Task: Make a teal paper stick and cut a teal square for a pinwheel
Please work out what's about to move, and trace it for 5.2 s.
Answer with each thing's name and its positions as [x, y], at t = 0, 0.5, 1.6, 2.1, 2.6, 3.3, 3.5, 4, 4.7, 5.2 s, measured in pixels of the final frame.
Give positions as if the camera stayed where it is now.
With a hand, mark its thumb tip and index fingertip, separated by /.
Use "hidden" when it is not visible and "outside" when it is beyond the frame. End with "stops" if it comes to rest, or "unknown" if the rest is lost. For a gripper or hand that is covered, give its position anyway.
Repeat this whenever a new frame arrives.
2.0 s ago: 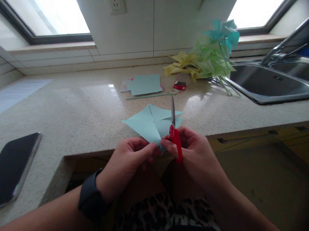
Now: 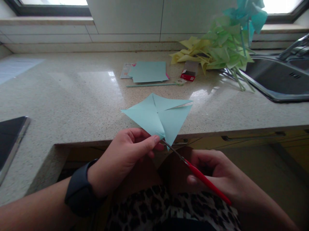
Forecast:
right hand: [184, 177]/[196, 179] [185, 180]/[198, 182] [185, 180]/[189, 180] [183, 180]/[189, 178] [184, 179]/[189, 178] [186, 182]/[197, 182] [186, 181]/[195, 181] [186, 180]/[197, 182] [186, 181]/[199, 184] [186, 182]/[199, 182]

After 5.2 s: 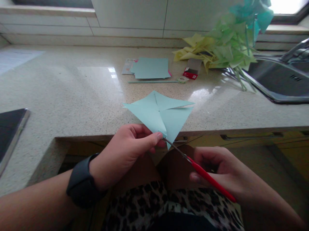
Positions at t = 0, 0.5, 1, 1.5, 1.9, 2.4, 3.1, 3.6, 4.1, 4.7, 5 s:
teal paper square with diagonal cuts: [159, 113] [159, 113] [158, 112] [158, 112] [157, 112] [157, 112] [157, 112] [156, 112] [156, 110] [151, 110] [151, 109]
red-handled scissors: [196, 165] [195, 165] [195, 166] [195, 166] [194, 164] [195, 165] [196, 166] [193, 166] [187, 166] [184, 164] [183, 163]
left hand: [166, 133]/[165, 141] [166, 133]/[165, 141] [166, 131]/[165, 141] [166, 130]/[164, 139] [166, 131]/[165, 140] [165, 131]/[164, 141] [166, 131]/[164, 139] [164, 129]/[163, 139] [162, 126]/[161, 136] stops
right hand: [186, 177]/[199, 178] [186, 176]/[192, 176] [186, 175]/[190, 176] [185, 175]/[191, 176] [187, 175]/[193, 177] [186, 174]/[197, 177] [187, 176]/[201, 179] [182, 174]/[194, 177] [175, 173]/[189, 176] [173, 169]/[189, 175] [172, 170]/[190, 175]

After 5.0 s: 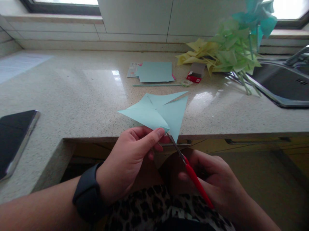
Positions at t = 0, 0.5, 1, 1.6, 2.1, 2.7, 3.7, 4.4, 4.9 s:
teal paper square with diagonal cuts: [157, 112] [157, 112] [157, 112] [158, 112] [166, 117] [169, 120] stops
red-handled scissors: [189, 167] [188, 166] [188, 166] [195, 166] [212, 183] [213, 177] [208, 178] stops
left hand: [167, 129]/[167, 138] [167, 129]/[167, 137] [167, 128]/[168, 137] [167, 128]/[166, 138] [170, 132]/[166, 144] [170, 136]/[168, 148] stops
right hand: [177, 174]/[196, 179] [177, 173]/[195, 178] [177, 172]/[196, 179] [184, 172]/[205, 178] [209, 199]/[217, 196] [216, 188]/[219, 193] [204, 190]/[210, 193] [202, 193]/[207, 192] [203, 192]/[208, 193]

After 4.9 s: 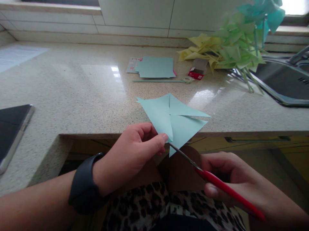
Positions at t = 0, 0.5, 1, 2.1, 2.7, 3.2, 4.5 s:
teal paper square with diagonal cuts: [170, 118] [175, 121] [176, 121] [177, 121] [178, 121] [177, 119] [167, 105]
red-handled scissors: [207, 175] [206, 176] [209, 181] [209, 177] [212, 184] [213, 166] [266, 150]
left hand: [172, 135]/[169, 145] [172, 136]/[167, 148] [174, 136]/[169, 148] [176, 137]/[169, 149] [174, 136]/[167, 150] [178, 141]/[174, 143] [142, 113]/[147, 108]
right hand: [204, 191]/[208, 191] [200, 189]/[214, 191] [200, 198]/[216, 194] [202, 193]/[214, 190] [208, 206]/[219, 197] [209, 179]/[203, 176] [281, 158]/[248, 157]

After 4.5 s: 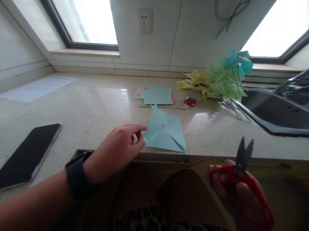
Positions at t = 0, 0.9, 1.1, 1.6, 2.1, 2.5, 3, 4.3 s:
teal paper square with diagonal cuts: [164, 130] [167, 138] [169, 138] [171, 140] [172, 140] [170, 139] [171, 136] [165, 139]
red-handled scissors: [239, 175] [222, 71] [210, 69] [226, 110] [210, 138] [198, 158] [196, 155] [193, 156]
left hand: [143, 136]/[148, 132] [162, 163]/[166, 161] [163, 164]/[167, 160] [163, 161]/[167, 160] [165, 156]/[162, 159] [167, 164]/[165, 164] [169, 169]/[161, 169] [174, 168]/[168, 173]
right hand: [248, 182]/[228, 181] [248, 50]/[208, 77] [224, 51]/[201, 78] [210, 108]/[206, 121] unknown

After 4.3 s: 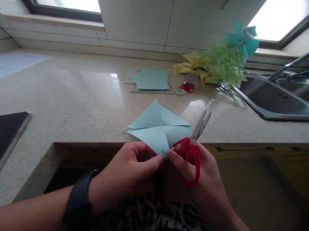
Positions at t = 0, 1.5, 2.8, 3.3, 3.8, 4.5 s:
red-handled scissors: [193, 144] [192, 144] [193, 191] [194, 191] [194, 191] [182, 189]
left hand: [170, 158]/[163, 163] [170, 160]/[165, 165] [166, 156]/[163, 160] [166, 156]/[163, 160] [166, 157]/[161, 162] [163, 150]/[159, 159]
right hand: [168, 152]/[175, 153] [165, 150]/[174, 154] [186, 202]/[196, 203] unknown

